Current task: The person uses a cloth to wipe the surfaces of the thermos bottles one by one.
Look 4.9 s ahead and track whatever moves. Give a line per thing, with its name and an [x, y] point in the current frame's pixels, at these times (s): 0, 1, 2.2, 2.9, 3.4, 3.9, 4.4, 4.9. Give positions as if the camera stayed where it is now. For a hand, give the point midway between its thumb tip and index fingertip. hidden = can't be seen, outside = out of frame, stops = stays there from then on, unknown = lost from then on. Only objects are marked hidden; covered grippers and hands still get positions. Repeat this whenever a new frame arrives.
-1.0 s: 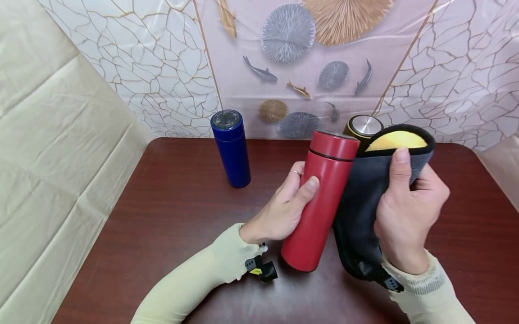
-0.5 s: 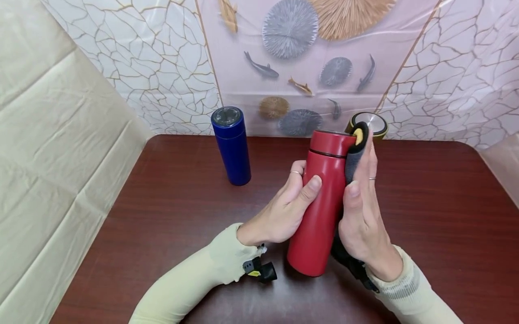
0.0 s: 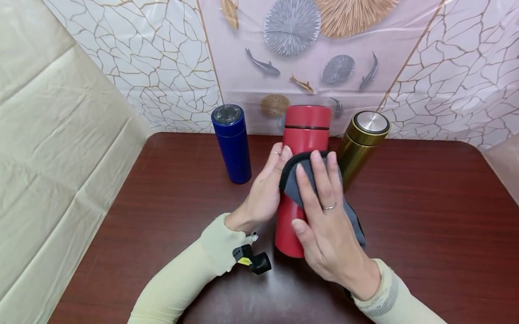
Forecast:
red thermos bottle: [302, 182] [302, 182] [271, 152] [317, 201] [322, 208] [287, 162] [274, 152] [317, 201]
gray and yellow cloth: [320, 191] [308, 188] [307, 223] [327, 176] [337, 167] [319, 210] [314, 213] [330, 167]
left hand: [299, 148] [296, 146] [266, 127] [319, 165] [328, 176] [282, 130] [268, 125] [319, 167]
right hand: [301, 195] [303, 197] [265, 237] [322, 181] [336, 171] [286, 209] [277, 216] [330, 175]

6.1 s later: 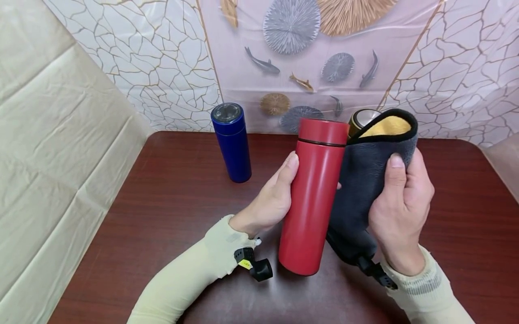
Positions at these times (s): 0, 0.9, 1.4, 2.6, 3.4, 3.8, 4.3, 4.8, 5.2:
red thermos bottle: [312, 197] [316, 200] [281, 156] [317, 201] [270, 145] [270, 146] [313, 192] [312, 190] [276, 153]
gray and yellow cloth: [369, 180] [337, 167] [316, 212] [334, 165] [316, 212] [316, 210] [315, 169] [314, 174] [313, 213]
left hand: [309, 149] [314, 153] [269, 119] [322, 163] [259, 112] [261, 113] [306, 146] [300, 142] [257, 115]
right hand: [391, 148] [334, 170] [281, 209] [332, 168] [269, 214] [271, 212] [317, 175] [312, 185] [273, 219]

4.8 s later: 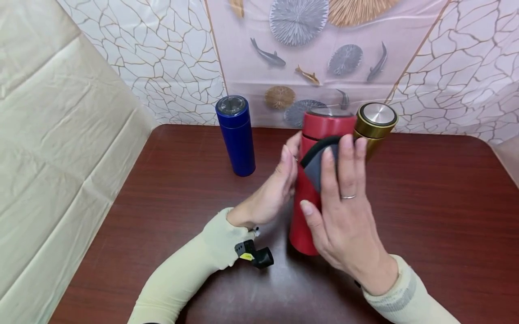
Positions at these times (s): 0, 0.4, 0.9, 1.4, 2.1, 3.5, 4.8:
red thermos bottle: [316, 184] [281, 146] [281, 146] [326, 199] [322, 192] [302, 172] [315, 203]
gray and yellow cloth: [319, 167] [318, 206] [319, 206] [347, 162] [359, 193] [304, 175] [327, 162]
left hand: [305, 135] [262, 107] [265, 108] [329, 159] [329, 164] [296, 128] [315, 154]
right hand: [317, 178] [277, 212] [278, 211] [344, 168] [375, 150] [304, 190] [324, 175]

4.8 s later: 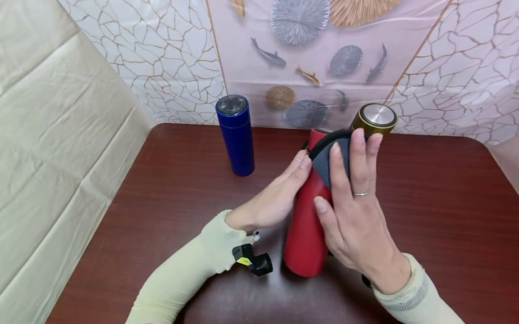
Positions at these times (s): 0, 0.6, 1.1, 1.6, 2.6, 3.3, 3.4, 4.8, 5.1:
red thermos bottle: [315, 203] [300, 179] [251, 136] [296, 169] [318, 200] [316, 200] [313, 191] [314, 201] [311, 196]
gray and yellow cloth: [328, 162] [301, 180] [314, 213] [296, 183] [359, 193] [326, 159] [319, 161] [322, 155] [320, 155]
left hand: [316, 154] [298, 132] [237, 96] [289, 126] [329, 162] [307, 147] [306, 140] [314, 149] [317, 148]
right hand: [325, 175] [299, 197] [263, 224] [290, 198] [380, 145] [330, 171] [321, 176] stops

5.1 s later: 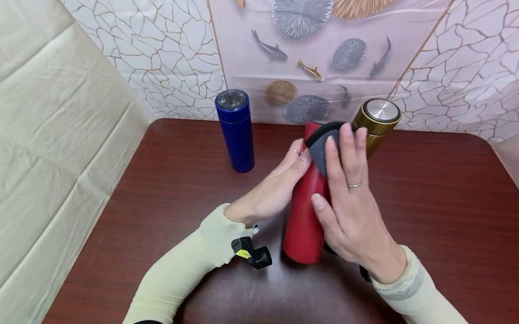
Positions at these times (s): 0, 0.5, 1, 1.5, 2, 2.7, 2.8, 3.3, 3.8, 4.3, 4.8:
red thermos bottle: [312, 193] [271, 142] [274, 151] [323, 208] [297, 168] [265, 137] [260, 138] [259, 132] [302, 169] [320, 206] [284, 157]
gray and yellow cloth: [323, 151] [314, 204] [314, 204] [344, 150] [300, 175] [289, 197] [283, 195] [285, 192] [299, 173] [344, 155] [317, 201]
left hand: [319, 144] [261, 98] [268, 103] [336, 161] [291, 121] [253, 94] [252, 95] [242, 89] [289, 123] [321, 155] [280, 116]
right hand: [323, 170] [271, 213] [277, 205] [345, 163] [298, 196] [276, 208] [280, 205] [287, 203] [298, 190] [336, 166] [273, 208]

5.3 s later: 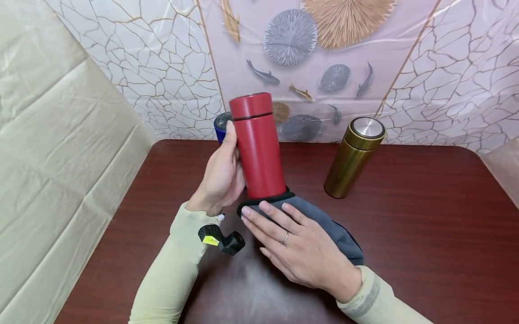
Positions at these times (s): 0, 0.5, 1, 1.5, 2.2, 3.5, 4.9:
red thermos bottle: [261, 162] [300, 213] [303, 210] [306, 182] [288, 154] [295, 154] [295, 154]
gray and yellow cloth: [308, 223] [317, 186] [328, 201] [358, 206] [418, 179] [428, 184] [461, 178]
gold thermos bottle: [352, 158] [352, 158] [352, 158] [352, 158] [352, 158] [352, 158] [362, 171]
left hand: [254, 123] [308, 166] [310, 164] [314, 163] [295, 146] [303, 136] [369, 154]
right hand: [260, 235] [301, 199] [326, 178] [398, 143] [481, 122] [498, 125] outside

